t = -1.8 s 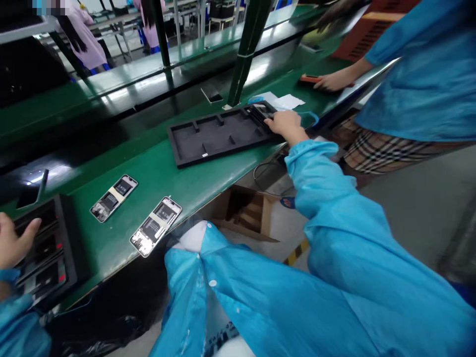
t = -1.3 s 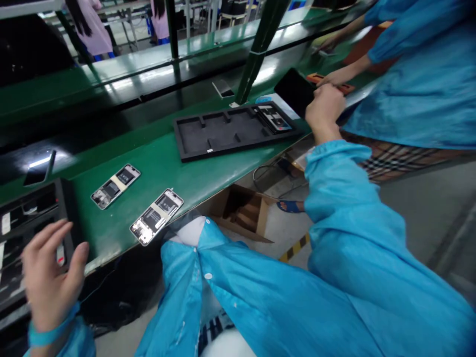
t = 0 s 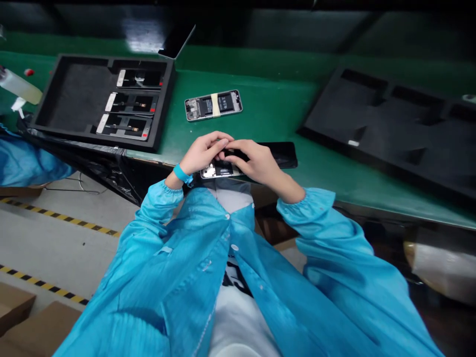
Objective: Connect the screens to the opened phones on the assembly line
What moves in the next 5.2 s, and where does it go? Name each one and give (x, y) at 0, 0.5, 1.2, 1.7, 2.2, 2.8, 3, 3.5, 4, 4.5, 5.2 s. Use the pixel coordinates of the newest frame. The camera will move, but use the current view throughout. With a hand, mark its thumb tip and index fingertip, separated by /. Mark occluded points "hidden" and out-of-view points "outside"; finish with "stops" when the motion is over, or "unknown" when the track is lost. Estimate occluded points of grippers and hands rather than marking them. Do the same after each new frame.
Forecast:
black phone screen with flex cable: (269, 155) (278, 155) (278, 156) (279, 156) (280, 155) (280, 155) (280, 155) (281, 155) (279, 157) (273, 155) (275, 155)
opened phone with taped battery: (227, 167) (226, 165) (226, 166) (225, 166) (226, 167) (224, 167) (223, 167) (223, 166) (223, 166) (236, 159) (230, 153)
left hand: (232, 137)/(233, 141) (213, 182)/(211, 155) (215, 156)/(214, 159) (208, 174)/(213, 157) (209, 173)/(213, 156) (207, 172)/(215, 164) (207, 172)/(214, 162) (207, 171)/(214, 163) (207, 172)/(213, 162) (218, 172)/(230, 144) (243, 171)/(254, 132)
right hand: (224, 160)/(219, 149) (227, 162)/(222, 161) (223, 163)/(219, 155) (222, 165)/(217, 162) (221, 166)/(217, 162) (220, 165)/(217, 162) (221, 165)/(214, 162) (220, 164)/(214, 162) (221, 164)/(214, 159) (264, 173)/(262, 137) (253, 170)/(257, 133)

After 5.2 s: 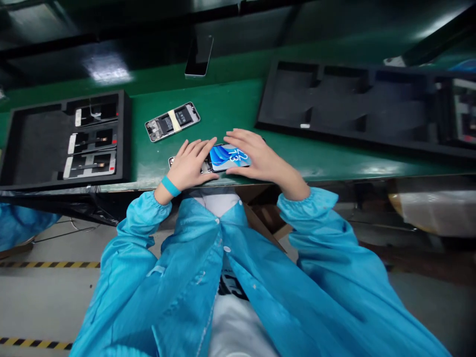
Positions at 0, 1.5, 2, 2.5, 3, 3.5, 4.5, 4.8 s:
black phone screen with flex cable: (238, 157) (233, 158) (232, 157) (231, 153) (222, 132) (69, 89) (89, 104) (102, 113)
left hand: (218, 177)/(215, 139) (195, 178)/(196, 144) (195, 176)/(195, 162) (186, 168)/(183, 167) (186, 158)/(188, 123) (40, 95)/(50, 107) (79, 104)/(69, 112) (89, 118)/(82, 117)
right hand: (223, 175)/(217, 140) (243, 172)/(252, 130) (242, 167)/(242, 144) (245, 159)/(241, 151) (241, 136)/(244, 143) (225, 148)/(226, 148) (246, 155)/(247, 153) (245, 156)/(246, 153)

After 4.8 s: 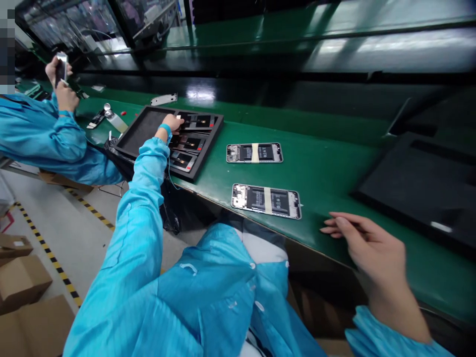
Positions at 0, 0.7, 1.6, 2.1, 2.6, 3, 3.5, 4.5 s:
black phone screen with flex cable: hidden hidden outside outside (458, 256) (299, 220) (297, 207) (317, 208)
right hand: (329, 219)/(328, 216) (328, 219)/(325, 214) outside unknown

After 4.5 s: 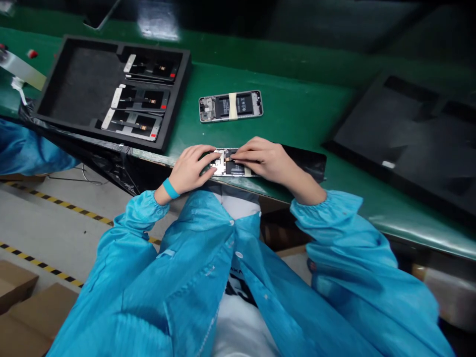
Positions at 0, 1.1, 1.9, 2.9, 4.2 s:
black phone screen with flex cable: (295, 163) (299, 162) (296, 164) (289, 161) (280, 170)
opened phone with taped battery: (235, 164) (234, 164) (235, 162) (248, 162) (237, 155)
left hand: (216, 168)/(220, 155) (216, 169)/(225, 159) (215, 168)/(219, 138) (231, 174)/(250, 142) (245, 175)/(269, 148)
right hand: (236, 161)/(227, 160) (235, 161)/(228, 160) (226, 165)/(221, 160) (282, 179)/(286, 142) (311, 190)/(329, 150)

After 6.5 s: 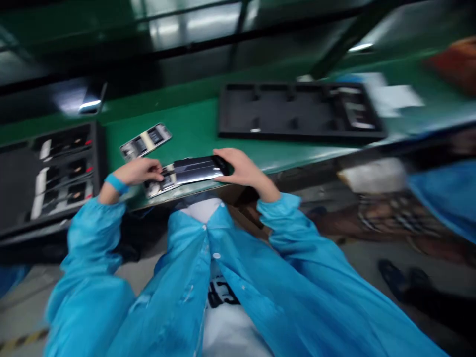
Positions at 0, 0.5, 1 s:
black phone screen with flex cable: (202, 169) (196, 172) (72, 149)
opened phone with taped battery: (170, 178) (179, 175) (179, 175)
right hand: (212, 181)/(209, 153) (217, 183)/(206, 162) (225, 157)/(220, 155)

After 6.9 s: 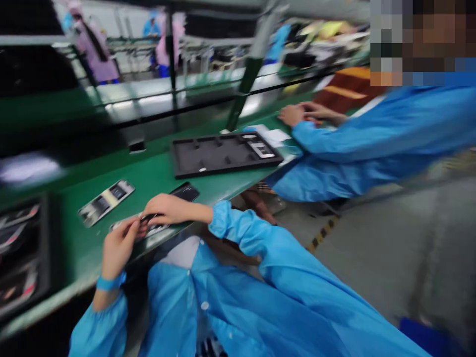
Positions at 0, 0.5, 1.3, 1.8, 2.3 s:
black phone screen with flex cable: (177, 196) (175, 202) (169, 203) stops
left hand: (144, 221)/(144, 220) (137, 234)/(125, 216) (150, 246)/(127, 221) (144, 251)/(129, 231) (141, 250)/(134, 231)
right hand: (147, 225)/(142, 221) (140, 221)/(137, 220) (134, 229)/(131, 229) (134, 233)/(133, 233) (134, 233)/(134, 233)

